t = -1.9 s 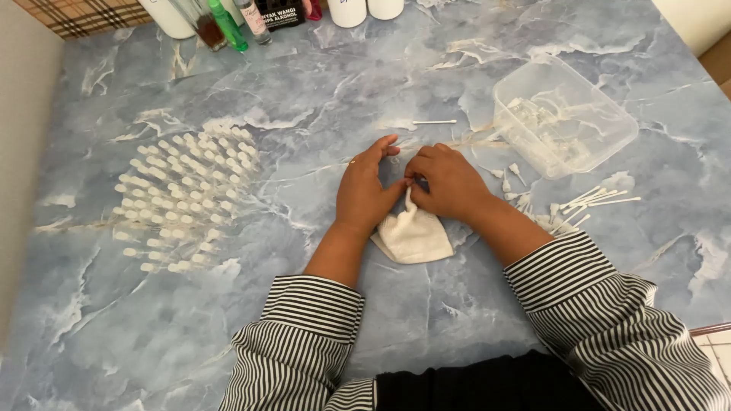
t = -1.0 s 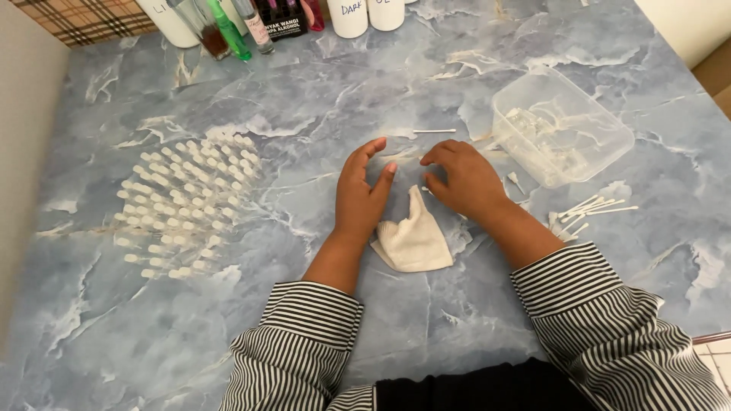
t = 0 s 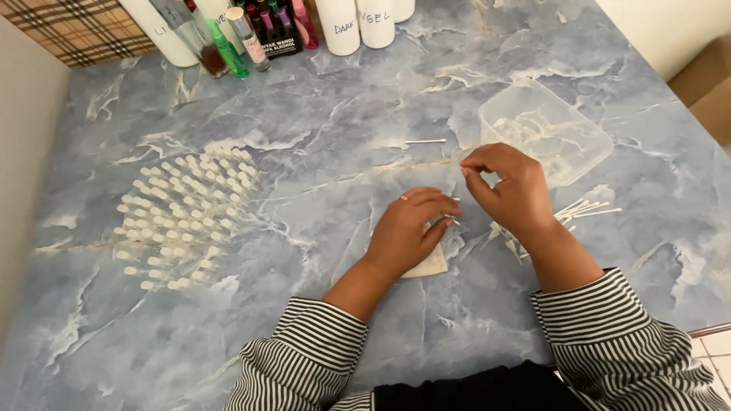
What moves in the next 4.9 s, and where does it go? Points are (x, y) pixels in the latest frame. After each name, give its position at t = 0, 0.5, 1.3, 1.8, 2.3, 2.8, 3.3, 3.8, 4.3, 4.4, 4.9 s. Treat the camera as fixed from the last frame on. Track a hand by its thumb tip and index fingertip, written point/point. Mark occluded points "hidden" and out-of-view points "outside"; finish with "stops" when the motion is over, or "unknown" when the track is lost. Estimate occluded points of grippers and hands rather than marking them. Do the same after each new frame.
white cotton swab: (430, 198) (430, 198) (430, 198) (430, 198) (430, 198) (430, 198) (430, 198) (428, 180) (398, 204) stops
small white spray nozzle with tube: hidden hidden hidden (420, 181) (374, 204) (378, 202) (377, 197) (377, 198) (379, 197) stops
small clear spray vial: (450, 175) (485, 185) (474, 171) (426, 177) (390, 204) (413, 192) hidden hidden hidden hidden hidden
left hand: (451, 221)/(458, 213) (470, 206)/(474, 185) (469, 174)/(466, 174) (424, 182)/(424, 174) (368, 200)/(369, 197) (377, 204)/(375, 191) (380, 201)/(377, 189) (378, 198)/(376, 190) (380, 198)/(376, 191) (385, 201)/(381, 193) (387, 202)/(383, 190)
right hand: (466, 168)/(464, 166) (492, 188)/(494, 178) (482, 179)/(480, 173) (430, 189)/(431, 159) (400, 211)/(396, 198) (415, 198)/(411, 188) (435, 196)/(434, 184) (438, 181)/(441, 182) (408, 204)/(406, 200) stops

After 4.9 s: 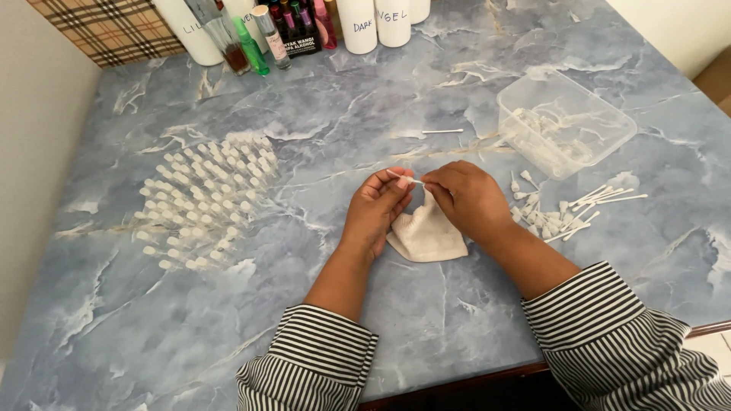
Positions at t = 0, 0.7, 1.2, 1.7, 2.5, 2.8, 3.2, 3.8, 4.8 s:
white cloth: (428, 234) (428, 234) (423, 240) (423, 227) (431, 219) (428, 224) (429, 223) (428, 221) (428, 229)
white cotton swab: (419, 182) (436, 177) hidden hidden hidden hidden hidden hidden hidden
small white spray nozzle with tube: (403, 179) (399, 179) (392, 178) (391, 177) (420, 182) (419, 186) (420, 185) (418, 183) (412, 188)
left hand: (406, 181)/(401, 171) (401, 182)/(398, 171) (392, 179)/(393, 166) (390, 178)/(389, 169) (419, 194)/(415, 180) (421, 198)/(416, 183) (422, 205)/(419, 182) (418, 194)/(412, 178) (413, 190)/(401, 175)
right hand: (428, 183)/(427, 178) (444, 179)/(442, 176) (419, 213)/(413, 197) (430, 204)/(423, 196) (437, 190)/(436, 179) (431, 199)/(427, 190) (431, 197)/(427, 189) (435, 196)/(430, 187) (422, 192)/(420, 185)

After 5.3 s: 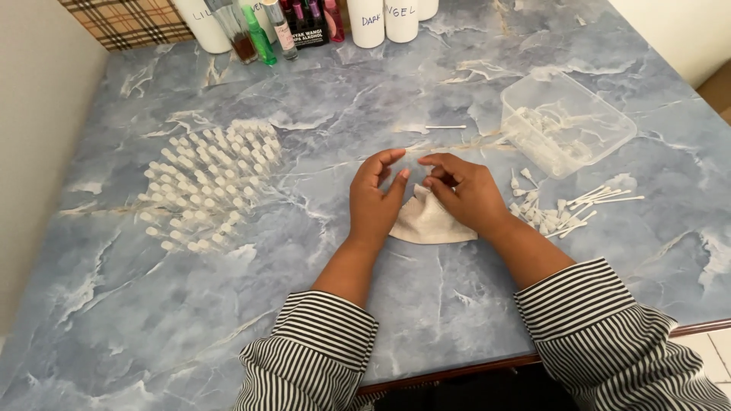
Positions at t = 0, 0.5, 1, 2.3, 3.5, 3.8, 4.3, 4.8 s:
small white spray nozzle with tube: (425, 171) (433, 147) (408, 151) hidden hidden hidden hidden hidden
small clear spray vial: hidden hidden (407, 156) (406, 154) (418, 142) (407, 145) (422, 142) (417, 146)
left hand: (408, 170)/(402, 152) (411, 176)/(395, 142) (415, 173)/(406, 146) (414, 174)/(410, 160) (416, 157)/(414, 149) (399, 155)/(395, 139) (416, 157)/(413, 147) (413, 157)/(417, 145)
right hand: (429, 182)/(422, 163) (437, 152)/(432, 138) (415, 151)/(411, 138) (413, 160)/(409, 156) (410, 160)/(418, 124) (423, 149)/(421, 137) (427, 142)/(429, 126) (414, 155)/(421, 125)

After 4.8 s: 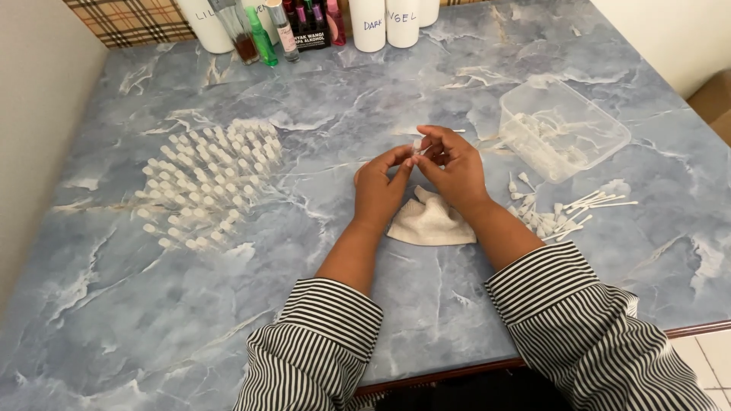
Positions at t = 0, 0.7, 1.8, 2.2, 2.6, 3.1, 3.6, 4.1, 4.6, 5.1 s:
small clear spray vial: (416, 148) (416, 146) (411, 145) (402, 143) (277, 178) (148, 255) (167, 261) (174, 259) (176, 257) hidden
left hand: (412, 159)/(415, 148) (414, 160)/(412, 145) (410, 161)/(406, 139) (397, 158)/(399, 140) (278, 197)/(274, 177) (155, 266)/(138, 253) (168, 275)/(156, 263) (172, 277)/(167, 274) (173, 273)/(172, 271) (167, 245)/(159, 241)
right hand: (412, 158)/(420, 128) (415, 156)/(421, 128) (414, 151)/(416, 124) (400, 149)/(401, 124) (283, 181)/(268, 164) (156, 259)/(141, 247) (177, 258)/(168, 252) (185, 254)/(179, 247) (190, 253)/(179, 246) (183, 235)/(174, 222)

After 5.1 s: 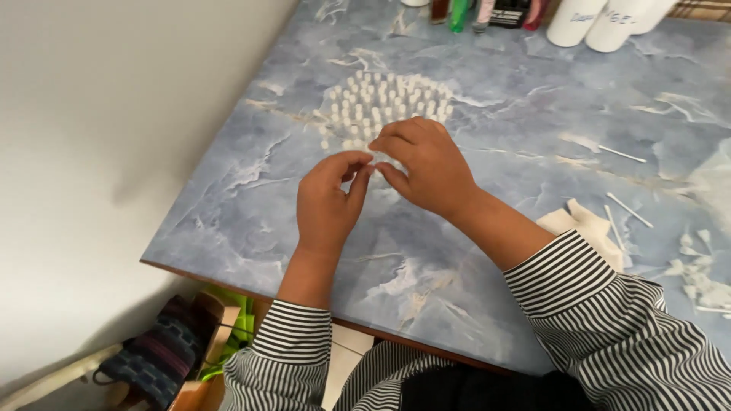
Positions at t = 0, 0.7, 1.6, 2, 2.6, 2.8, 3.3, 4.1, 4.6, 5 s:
small clear spray vial: hidden hidden hidden hidden hidden hidden hidden outside (587, 182) (581, 180)
left hand: (369, 166)/(367, 159) (515, 191)/(517, 184) (554, 186)/(557, 185) outside outside outside outside outside (579, 189)/(582, 171) (570, 184)/(572, 163)
right hand: (377, 162)/(376, 148) (515, 193)/(511, 178) (547, 200)/(552, 156) outside outside outside outside outside (594, 185)/(593, 173) (593, 191)/(595, 180)

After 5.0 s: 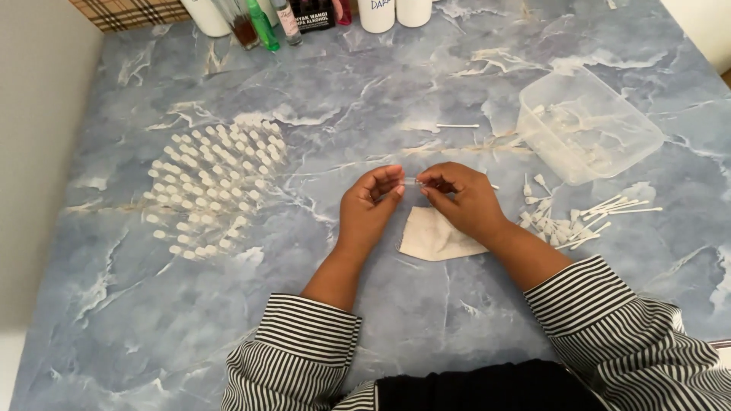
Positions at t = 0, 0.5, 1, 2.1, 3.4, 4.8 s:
left hand: (401, 190)/(397, 168) (406, 189)/(406, 172) (411, 193)/(406, 173) (417, 197)/(416, 169) (416, 194)/(410, 179) (403, 181)/(414, 170)

